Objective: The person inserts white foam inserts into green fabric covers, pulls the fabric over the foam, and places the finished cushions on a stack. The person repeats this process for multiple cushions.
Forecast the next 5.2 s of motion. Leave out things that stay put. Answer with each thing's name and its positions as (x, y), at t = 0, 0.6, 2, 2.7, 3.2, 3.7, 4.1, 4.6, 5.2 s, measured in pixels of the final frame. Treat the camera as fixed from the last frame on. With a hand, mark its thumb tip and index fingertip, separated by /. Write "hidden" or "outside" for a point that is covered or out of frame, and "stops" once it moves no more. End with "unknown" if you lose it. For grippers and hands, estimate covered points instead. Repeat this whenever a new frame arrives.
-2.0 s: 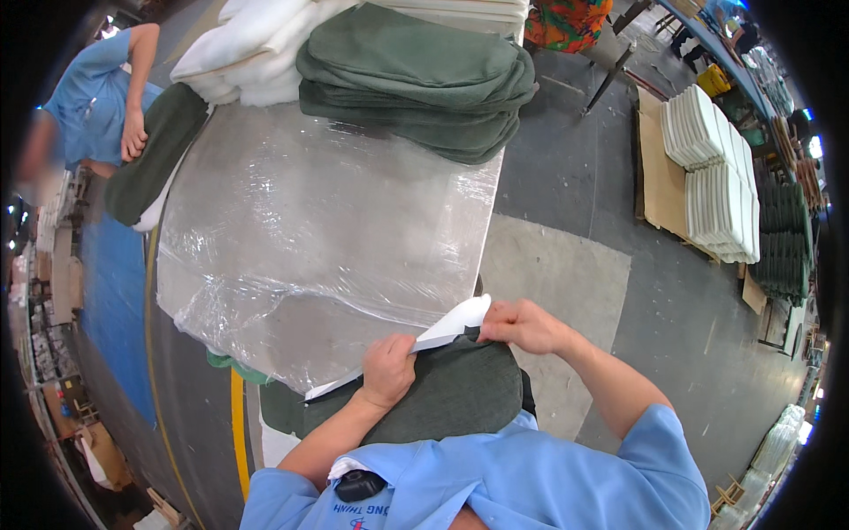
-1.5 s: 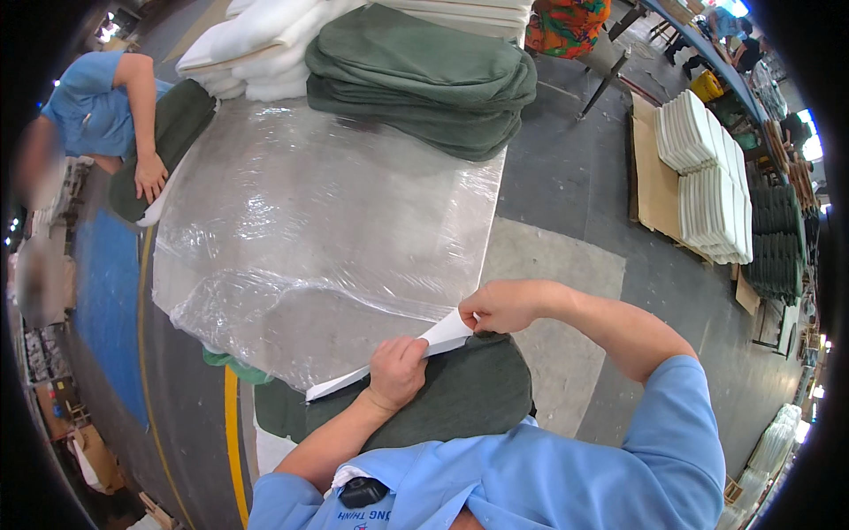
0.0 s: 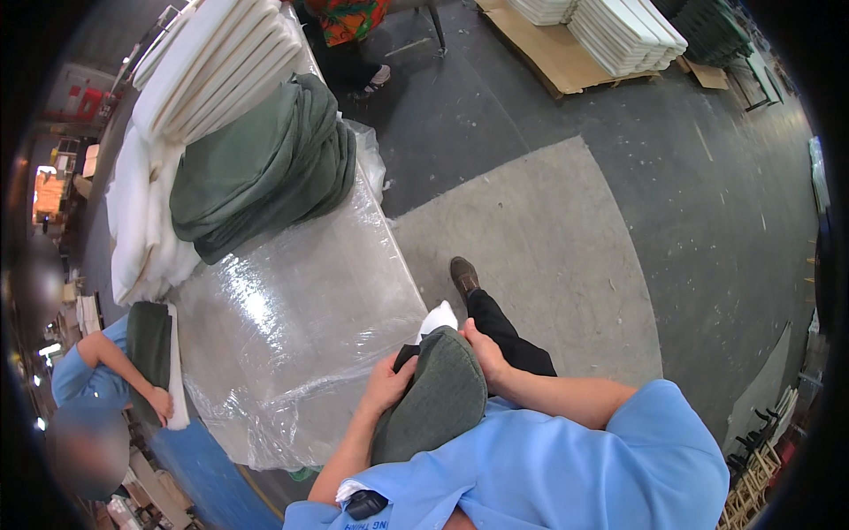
green fabric cushion cover with white foam insert: (431, 395) (416, 389) (419, 390) (464, 376) (468, 367) (470, 369) (462, 377) (464, 374) (467, 369)
left hand: (416, 356)/(420, 358) (396, 340)/(409, 341) (397, 342)/(409, 344) (441, 333)/(439, 327) (439, 318)/(436, 321) (450, 306)/(448, 307) (450, 307)/(446, 310) (454, 317)/(449, 312) (464, 294)/(457, 305)
right hand: (467, 320)/(451, 341) (451, 324)/(427, 338) (448, 356)/(461, 355) (483, 278)/(449, 311) (471, 295)/(452, 319) (465, 311)/(450, 328) (452, 319)/(445, 330) (474, 295)/(472, 293) (476, 294)/(477, 300)

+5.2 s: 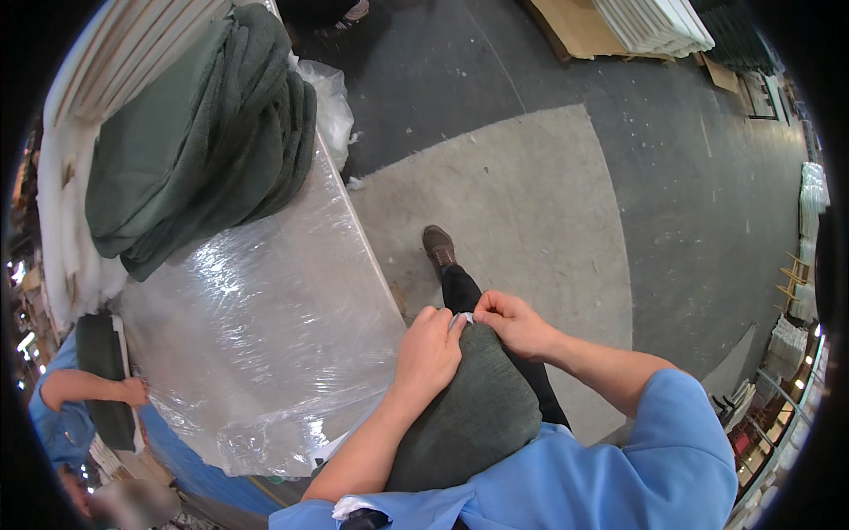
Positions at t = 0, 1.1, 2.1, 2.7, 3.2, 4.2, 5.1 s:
green fabric cushion cover with white foam insert: (462, 411) (481, 396) (467, 400) (458, 407) (405, 425) (366, 454) (416, 419)
left hand: (461, 320)/(449, 330) (472, 297)/(460, 299) (448, 315)/(440, 297) (500, 327)/(503, 314) (414, 442)/(409, 408) (375, 523)/(319, 489) (478, 328)/(462, 320)
right hand: (473, 316)/(474, 322) (471, 297)/(479, 303) (498, 259)/(468, 277) (516, 285)/(473, 285) (461, 316)/(462, 292) (422, 378)/(411, 353) (462, 355)/(445, 360)

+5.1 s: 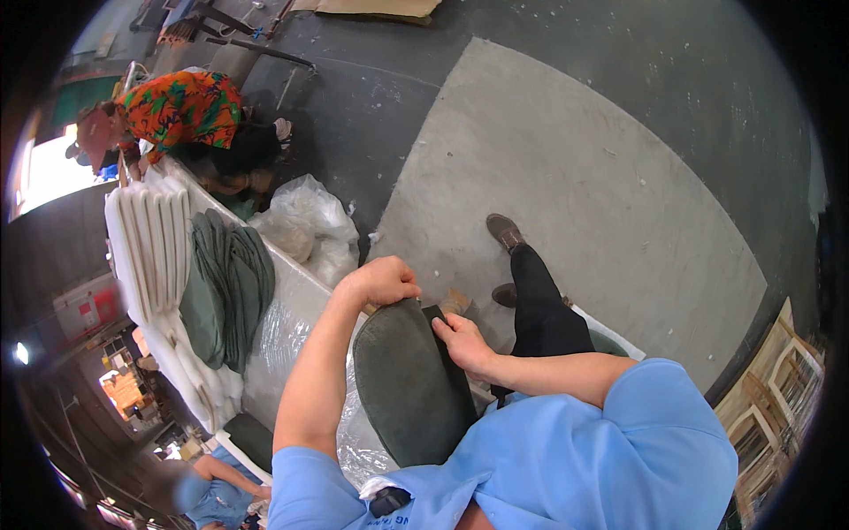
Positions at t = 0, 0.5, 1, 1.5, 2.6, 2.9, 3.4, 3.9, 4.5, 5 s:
green fabric cushion cover with white foam insert: (411, 384) (410, 383) (426, 367) (445, 361) (467, 335) (446, 359) (419, 378) (443, 376) (430, 385) (438, 388)
left hand: (417, 292)/(411, 292) (417, 310)/(409, 308) (422, 279)/(419, 291) (414, 282)/(413, 295) (431, 281)/(434, 293) (384, 309)/(399, 309) (370, 377)/(377, 376) (425, 406)/(436, 402) (410, 415)/(424, 418) (428, 423)/(436, 426)
right hand: (432, 319)/(426, 329) (435, 304)/(431, 321) (439, 287)/(431, 302) (426, 285)/(421, 299) (429, 285)/(429, 297) (409, 292)/(414, 309) (327, 324)/(341, 320) (368, 361)/(369, 343) (360, 362)/(363, 349) (363, 365)/(363, 353)

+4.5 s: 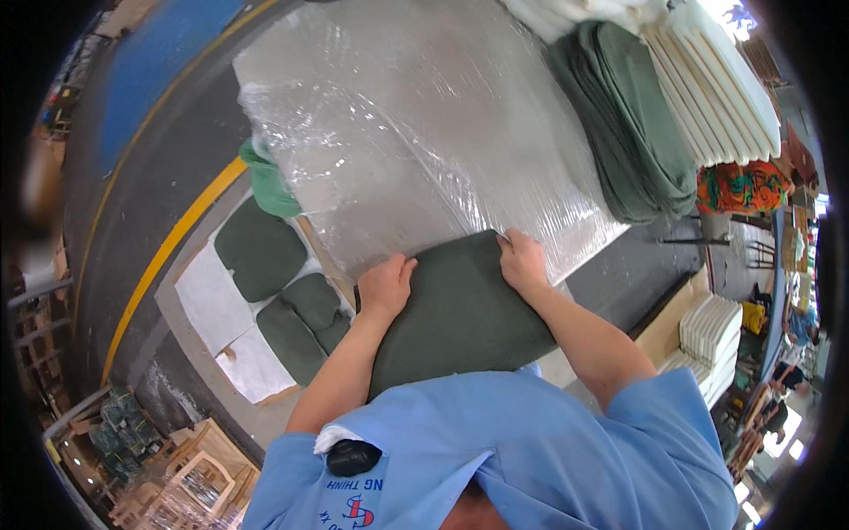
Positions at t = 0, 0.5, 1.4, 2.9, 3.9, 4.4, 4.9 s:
green fabric cushion cover with white foam insert: (454, 315) (442, 314) (527, 242) (442, 344) (454, 343) (453, 342) (446, 236)
left hand: (412, 261)/(399, 270) (389, 270)/(377, 272) (392, 312)/(398, 296) (392, 285)/(380, 283) (345, 345)/(347, 354) (341, 322)/(354, 333) (288, 88)/(344, 82)
right hand: (498, 236)/(505, 241) (493, 236)/(501, 239) (555, 319)/(573, 272) (447, 264)/(450, 252) (526, 282)/(540, 302) (524, 270)/(525, 285) (488, 367)/(512, 341)

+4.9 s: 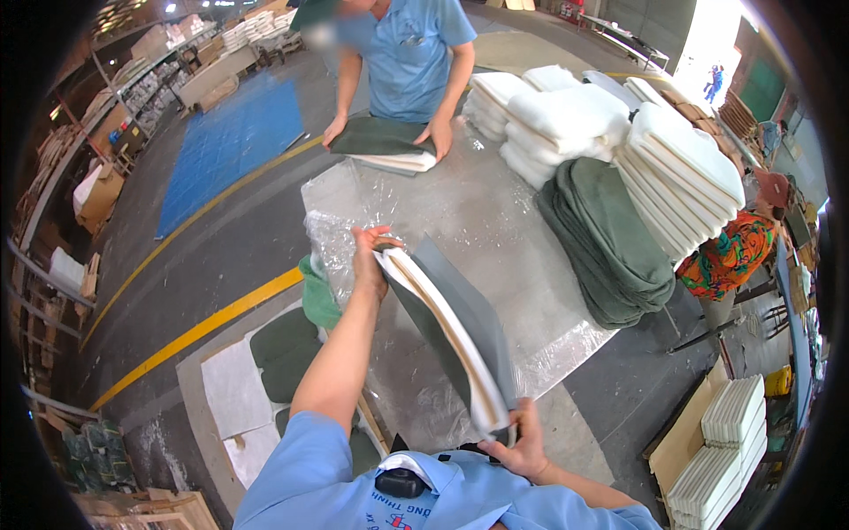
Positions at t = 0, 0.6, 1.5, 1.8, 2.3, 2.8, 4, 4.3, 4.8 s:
green fabric cushion cover with white foam insert: (451, 338) (475, 346) (466, 353) (469, 354) (478, 359) (478, 340) (460, 321) (451, 315) (471, 357)
left hand: (351, 224)/(387, 227) (411, 223)/(438, 221) (496, 189)/(514, 228) (500, 203)/(521, 232) (481, 306)/(495, 315) (464, 286)/(479, 296) (454, 226)/(444, 238) (346, 245)/(346, 265) (402, 443)/(388, 392)
right hand: (483, 442)/(504, 422) (457, 258)/(444, 236) (446, 263)/(445, 260) (455, 275)/(455, 273) (479, 287)/(479, 286) (482, 280)/(479, 282) (468, 278)/(460, 272) (561, 348)/(533, 338) (581, 281)/(548, 289)

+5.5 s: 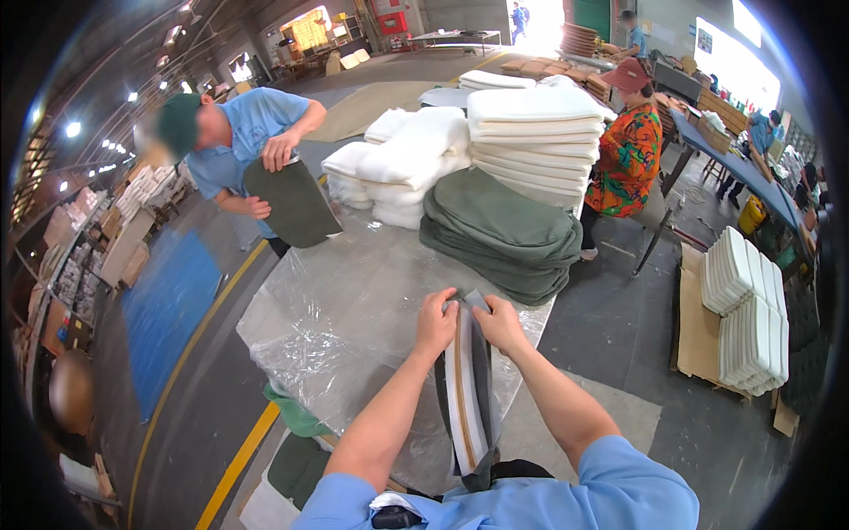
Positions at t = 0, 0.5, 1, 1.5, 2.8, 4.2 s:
green fabric cushion cover with white foam insert: (464, 388) (469, 386) (473, 389) (454, 389) (441, 415) (453, 458)
left hand: (454, 301)/(451, 286) (458, 302)/(459, 294) (458, 312)/(457, 311) (430, 298)/(430, 300) (441, 447)/(418, 396) (372, 488)/(381, 492)
right hand: (471, 310)/(475, 304) (466, 310)/(477, 318) (462, 339)/(470, 341) (440, 339)/(445, 340) (451, 382)/(461, 362) (513, 402)/(520, 405)

